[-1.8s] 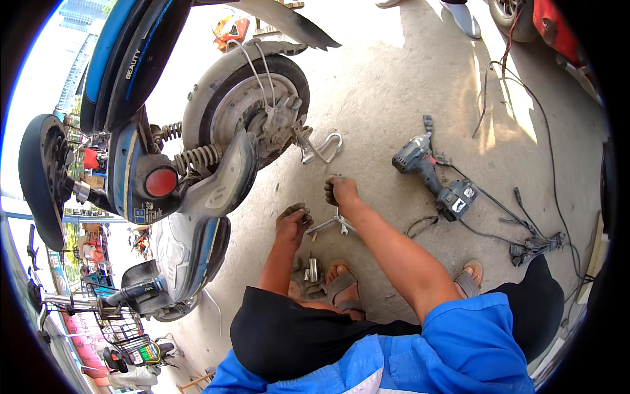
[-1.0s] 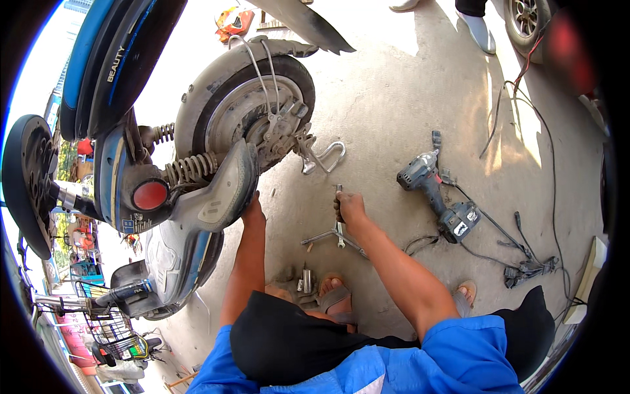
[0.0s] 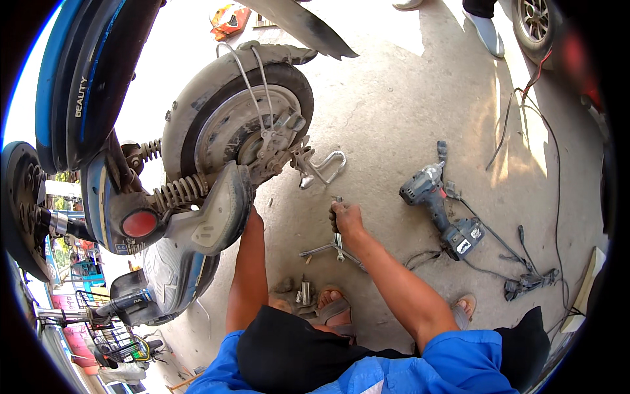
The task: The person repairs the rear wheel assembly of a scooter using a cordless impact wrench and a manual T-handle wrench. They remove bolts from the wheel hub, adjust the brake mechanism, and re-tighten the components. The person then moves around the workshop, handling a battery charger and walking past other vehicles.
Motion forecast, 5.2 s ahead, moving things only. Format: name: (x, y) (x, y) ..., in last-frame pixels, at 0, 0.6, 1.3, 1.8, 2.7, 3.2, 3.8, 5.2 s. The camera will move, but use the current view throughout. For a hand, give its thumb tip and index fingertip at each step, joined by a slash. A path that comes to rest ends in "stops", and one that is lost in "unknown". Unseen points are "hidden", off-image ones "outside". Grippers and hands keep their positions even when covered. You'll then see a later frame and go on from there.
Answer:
cordless impact wrench: (437, 209) (437, 209) (437, 209) (437, 209) (437, 209) (437, 209) (435, 202) (398, 320)
left hand: (247, 194)/(239, 185) (276, 174)/(274, 170) (269, 174)/(268, 171) (245, 198)/(237, 191) (259, 185)/(255, 180) (312, 200)/(314, 199) (350, 221)/(352, 220) (328, 256)/(330, 258)
right hand: (333, 202)/(332, 212) (332, 206)/(330, 215) (336, 208)/(334, 217) (326, 208)/(324, 218) (323, 206)/(322, 219) (383, 184)/(389, 191) (434, 218)/(450, 198) (365, 271)/(366, 266)

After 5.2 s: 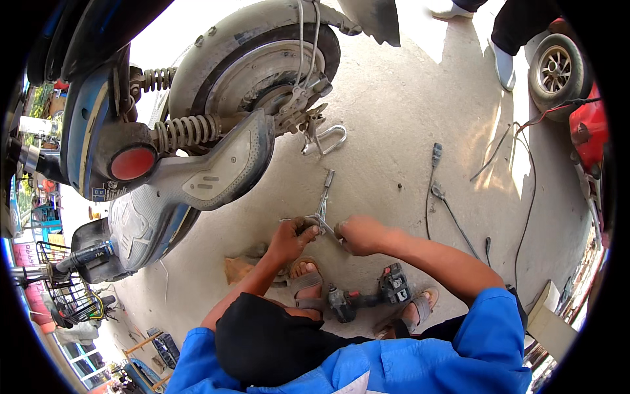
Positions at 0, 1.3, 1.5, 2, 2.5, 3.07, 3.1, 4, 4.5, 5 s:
blue and black electric scooter: (143, 197) (143, 197) (143, 197) (143, 197) (138, 211) (131, 214) stops
right hand: (347, 246)/(348, 242) (498, 311)/(502, 311) (512, 358)/(521, 340) (558, 340)/(561, 331) unknown

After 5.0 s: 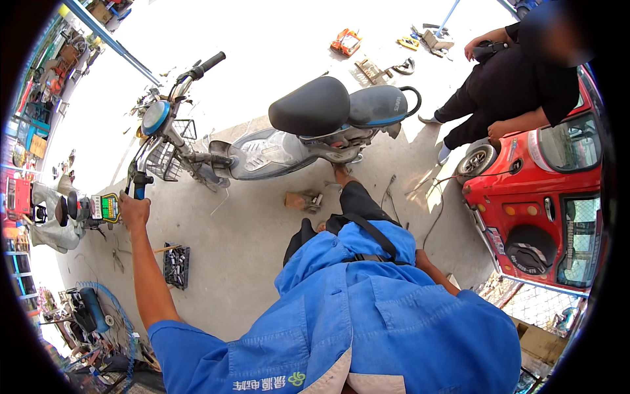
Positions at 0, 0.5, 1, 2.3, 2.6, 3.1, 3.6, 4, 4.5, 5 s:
blue and black electric scooter: (276, 151) (278, 151) (275, 151) (273, 153) (273, 152) (272, 152) (270, 152) (268, 151) (254, 141) (228, 139)
left hand: (143, 202)/(121, 191) (144, 202)/(122, 192) (144, 203)/(121, 193) (142, 200)/(124, 193) (144, 201)/(134, 198) (145, 199)/(130, 193) (145, 199)/(130, 192) (147, 200)/(127, 190) (156, 204)/(129, 195) (163, 215)/(132, 199)
right hand: (408, 253)/(406, 255) (410, 255)/(408, 258) (405, 257)/(406, 259) (398, 250)/(398, 251) (399, 248)/(399, 248) (398, 240)/(398, 241) (397, 235)/(398, 237) (393, 225)/(394, 227) (324, 175)/(328, 179) (196, 101)/(201, 116)

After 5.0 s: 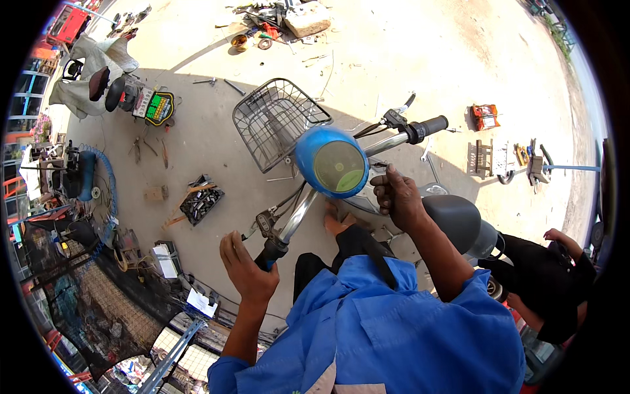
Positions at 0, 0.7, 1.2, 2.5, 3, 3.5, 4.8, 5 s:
left hand: (270, 261)/(237, 232) (272, 265)/(240, 234) (279, 260)/(246, 231) (211, 326)/(215, 323) (140, 302)/(137, 293) (121, 283)/(121, 271) (141, 261)/(143, 262) (134, 255)/(135, 256)
right hand: (389, 168)/(378, 185) (386, 161)/(384, 175) (382, 177)/(377, 203) (196, 257)/(203, 257) (161, 284)/(159, 291) (125, 280)/(122, 273) (232, 320)/(233, 319) (220, 326)/(220, 327)

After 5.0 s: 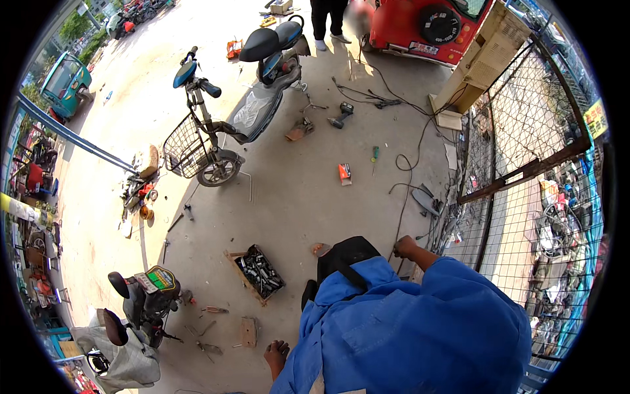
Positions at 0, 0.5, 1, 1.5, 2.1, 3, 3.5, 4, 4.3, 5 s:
left hand: (275, 342)/(279, 342) (275, 364)/(275, 364) (276, 359)/(277, 359) (283, 355)/(282, 354) (280, 311)/(281, 312) (252, 311)/(249, 308) (250, 320)/(246, 318) (253, 322)/(249, 320) (251, 319)/(247, 315) (263, 332)/(261, 330)
right hand: (395, 253)/(397, 254) (398, 314)/(400, 311) (402, 305)/(401, 307) (411, 302)/(411, 302) (415, 310)/(416, 309) (386, 332)/(386, 332) (391, 324)/(392, 323) (387, 316)/(390, 315) (387, 325)/(387, 321) (387, 330)/(390, 330)

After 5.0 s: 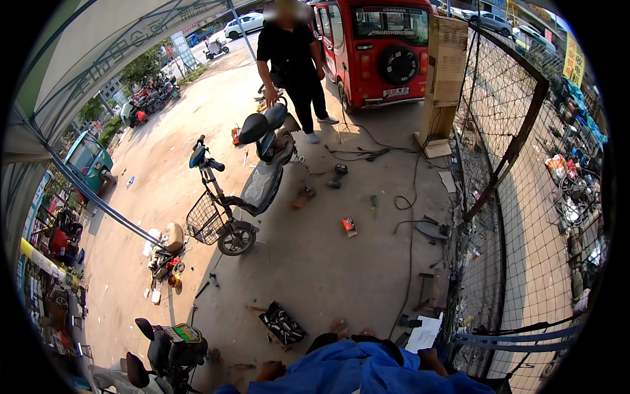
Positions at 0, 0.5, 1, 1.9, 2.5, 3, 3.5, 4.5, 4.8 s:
left hand: (281, 369)/(279, 368) (289, 388)/(285, 388) outside outside outside outside outside outside outside
right hand: (415, 356)/(419, 356) (415, 356)/(422, 352) (416, 355)/(421, 352) (390, 354)/(395, 350) (354, 324)/(358, 322) (317, 290)/(320, 291) (288, 321)/(293, 321) (262, 339)/(263, 336) (236, 360)/(236, 358)

